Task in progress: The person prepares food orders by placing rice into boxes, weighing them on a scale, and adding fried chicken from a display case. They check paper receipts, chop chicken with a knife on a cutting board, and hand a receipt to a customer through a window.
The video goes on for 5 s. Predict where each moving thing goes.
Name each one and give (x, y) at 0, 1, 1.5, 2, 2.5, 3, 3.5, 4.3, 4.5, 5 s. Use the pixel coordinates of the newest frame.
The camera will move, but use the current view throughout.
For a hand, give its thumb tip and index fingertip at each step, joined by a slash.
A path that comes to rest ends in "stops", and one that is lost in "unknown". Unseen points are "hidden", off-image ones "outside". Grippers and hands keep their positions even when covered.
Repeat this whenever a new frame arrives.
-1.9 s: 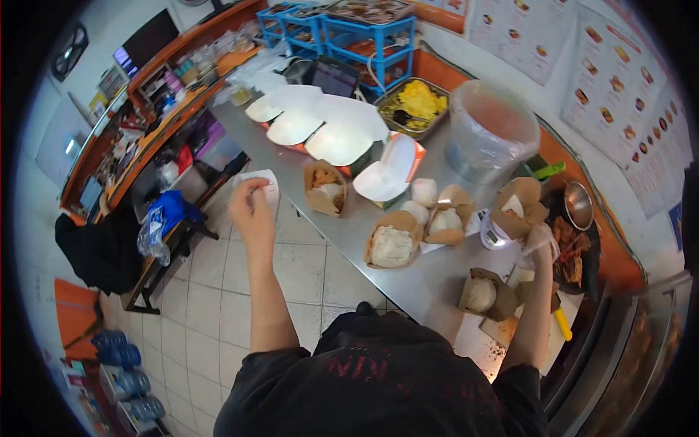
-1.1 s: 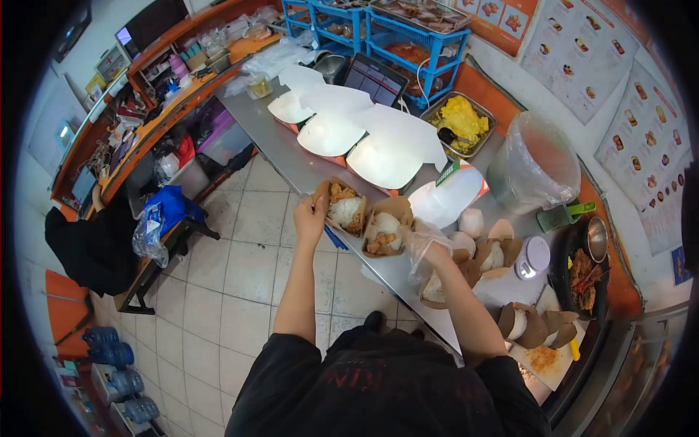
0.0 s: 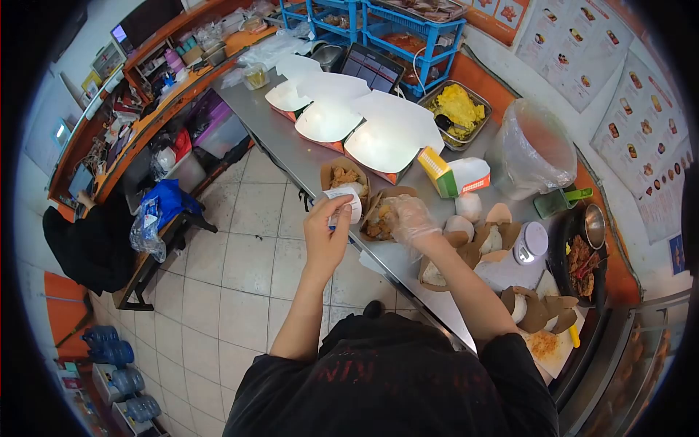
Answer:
white paper receipt: (345, 203) (351, 211) (354, 207) (502, 266) (499, 306) (522, 241) (562, 223) (517, 263) (513, 266) (543, 305)
brown paper rice box: (520, 307) (520, 307) (520, 307) (520, 307) (528, 295) (554, 237) stops
left hand: (346, 203)/(349, 196) (352, 210)/(355, 203) (354, 202)/(357, 196) (507, 275)/(497, 273) (517, 289)/(502, 293) (542, 224)/(531, 226) (560, 225)/(569, 225) (510, 259)/(523, 261) (508, 261)/(520, 263) (540, 301)/(548, 304)
right hand: (391, 213)/(391, 204) (388, 225)/(385, 220) (425, 207)/(423, 210) (565, 291)/(563, 296) (536, 313)/(536, 319) (567, 275)/(569, 276) (514, 284)/(522, 270) (520, 272)/(523, 260) (519, 275)/(519, 270) (584, 245)/(578, 244)

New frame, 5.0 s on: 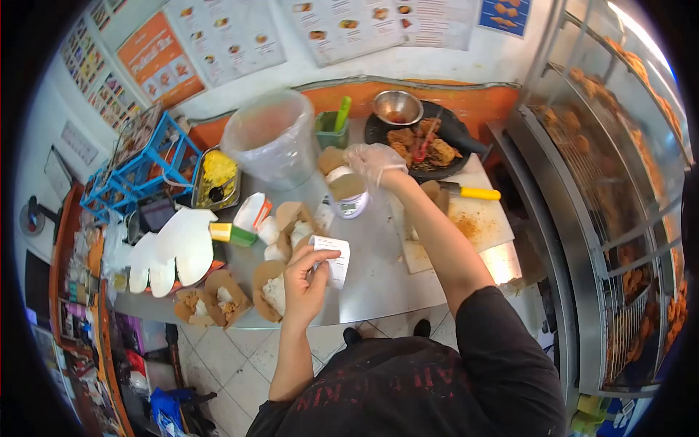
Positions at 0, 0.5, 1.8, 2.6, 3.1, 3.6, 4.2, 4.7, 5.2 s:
white paper receipt: (332, 260) (556, 248) (586, 248) (555, 239) (526, 238) (467, 211) (252, 260) (264, 246) (285, 241)
handful of fried chicken pieces: hidden hidden (667, 268) (675, 264) (673, 268) (664, 226) (353, 158) stops
left hand: (325, 262)/(337, 254) (545, 251)/(555, 253) (583, 247)/(587, 250) (547, 245)/(557, 246) (518, 240)/(528, 240) (453, 221)/(468, 215) (246, 264)/(252, 259) (258, 251)/(265, 245) (276, 246)/(284, 240)

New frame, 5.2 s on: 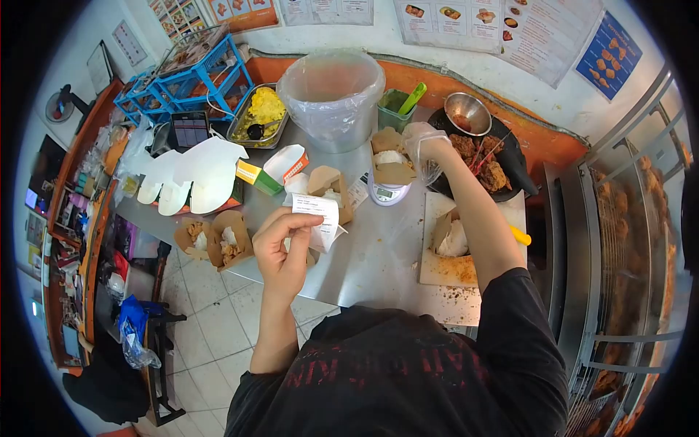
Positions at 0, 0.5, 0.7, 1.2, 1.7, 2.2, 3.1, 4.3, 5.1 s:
white paper receipt: (318, 219) (318, 227) (324, 230) (323, 233) (326, 231) (324, 233) (317, 234) (360, 204) (301, 220)
handful of fried chicken pieces: (414, 145) (415, 148) (413, 150) (414, 149) (415, 147) (416, 153) (418, 146) (471, 218) (418, 155)
left hand: (306, 221)/(317, 218) (307, 230)/(318, 227) (312, 233)/(322, 229) (313, 235)/(323, 233) (313, 234)/(325, 229) (312, 239)/(322, 235) (307, 236)/(317, 233) (349, 203)/(361, 201) (292, 220)/(299, 217)
right hand: (407, 145)/(410, 142) (406, 143)/(405, 138) (406, 147)/(403, 140) (404, 146)/(410, 143) (409, 150)/(411, 142) (416, 153)/(417, 149) (407, 151)/(405, 142) (478, 223)/(484, 216) (411, 149)/(410, 147)

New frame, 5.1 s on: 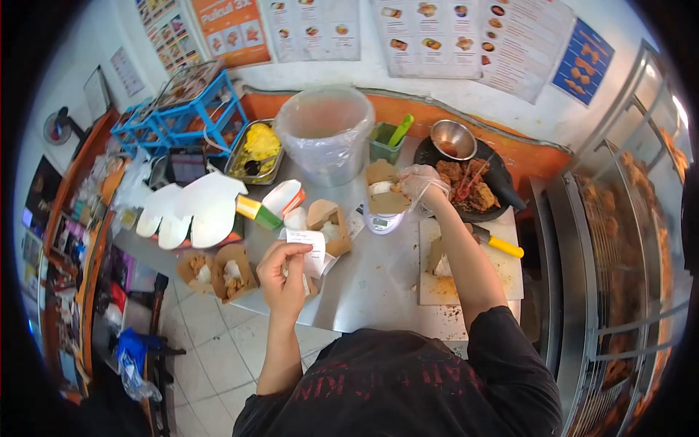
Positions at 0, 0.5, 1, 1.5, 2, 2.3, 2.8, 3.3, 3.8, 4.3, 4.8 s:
white paper receipt: (308, 250) (397, 243) (466, 280) (359, 318) (167, 326) (143, 309) (138, 306) (163, 289) (244, 300) (293, 297) (225, 332)
brown paper rice box: (386, 188) (386, 188) (386, 188) (386, 188) (386, 188) (386, 188) (386, 188) (386, 188) (393, 209) (329, 288) (298, 283)
handful of fried chicken pieces: (410, 184) (622, 370) hidden (424, 284) (222, 280) (229, 281) (233, 285) stops
left hand: (300, 250)/(306, 247) (385, 241)/(392, 242) (454, 288)/(466, 285) (358, 332)/(367, 324) (166, 330)/(167, 325) (142, 313)/(144, 309) (137, 310)/(138, 306) (157, 291)/(160, 288) (245, 281)/(249, 282) (308, 288)/(310, 289) (222, 328)/(223, 325)
right hand: (403, 179)/(401, 177) (629, 370)/(626, 366) unknown

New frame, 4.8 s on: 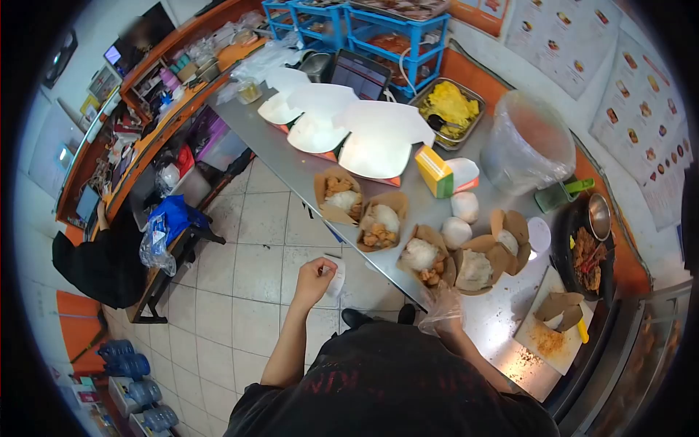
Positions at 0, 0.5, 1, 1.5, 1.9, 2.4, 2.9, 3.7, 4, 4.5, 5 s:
white paper receipt: (334, 275) (246, 219) (190, 152) (155, 135) (155, 112) (152, 105) (143, 113) (143, 118) stops
left hand: (333, 269)/(335, 266) (250, 226)/(237, 202) (188, 162)/(181, 139) (155, 143)/(149, 130) (150, 119)/(142, 115) (137, 110)/(135, 110) (115, 109)/(113, 109) (101, 128)/(97, 132) (96, 134)/(93, 139) stops
right hand: (431, 289)/(433, 286) (328, 205)/(335, 187) (200, 148)/(202, 150) (161, 131)/(163, 133) (161, 111)/(163, 111) (155, 102)/(155, 102) (145, 109)/(146, 109) (144, 114)/(145, 114) stops

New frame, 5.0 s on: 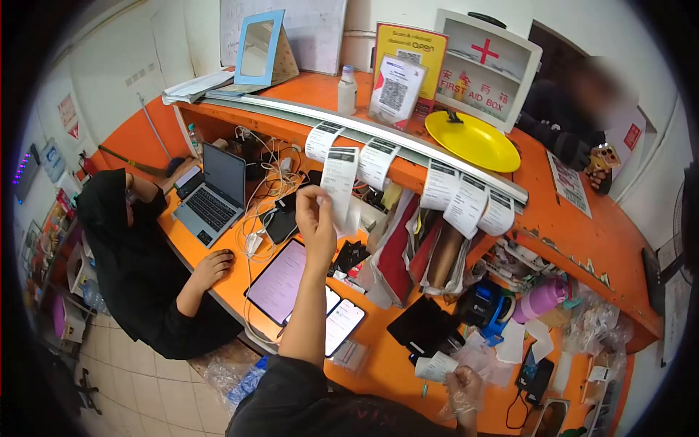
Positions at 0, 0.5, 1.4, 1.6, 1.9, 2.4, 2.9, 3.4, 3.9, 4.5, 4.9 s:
white paper receipt: (436, 367) (493, 387) (521, 413) (513, 415) (503, 423) (509, 433) outside hidden hidden hidden hidden
white paper receipt: (340, 188) (520, 358) (592, 212) (591, 211) (590, 209) (587, 205) hidden hidden hidden hidden hidden
left hand: (327, 199)/(326, 191) (496, 352)/(493, 347) (594, 229)/(587, 211) (599, 225)/(590, 205) unknown
right hand: (449, 373)/(450, 372) (499, 394)/(499, 393) (521, 419)/(523, 417) (514, 423)/(516, 422) (507, 429)/(508, 428) outside outside unknown

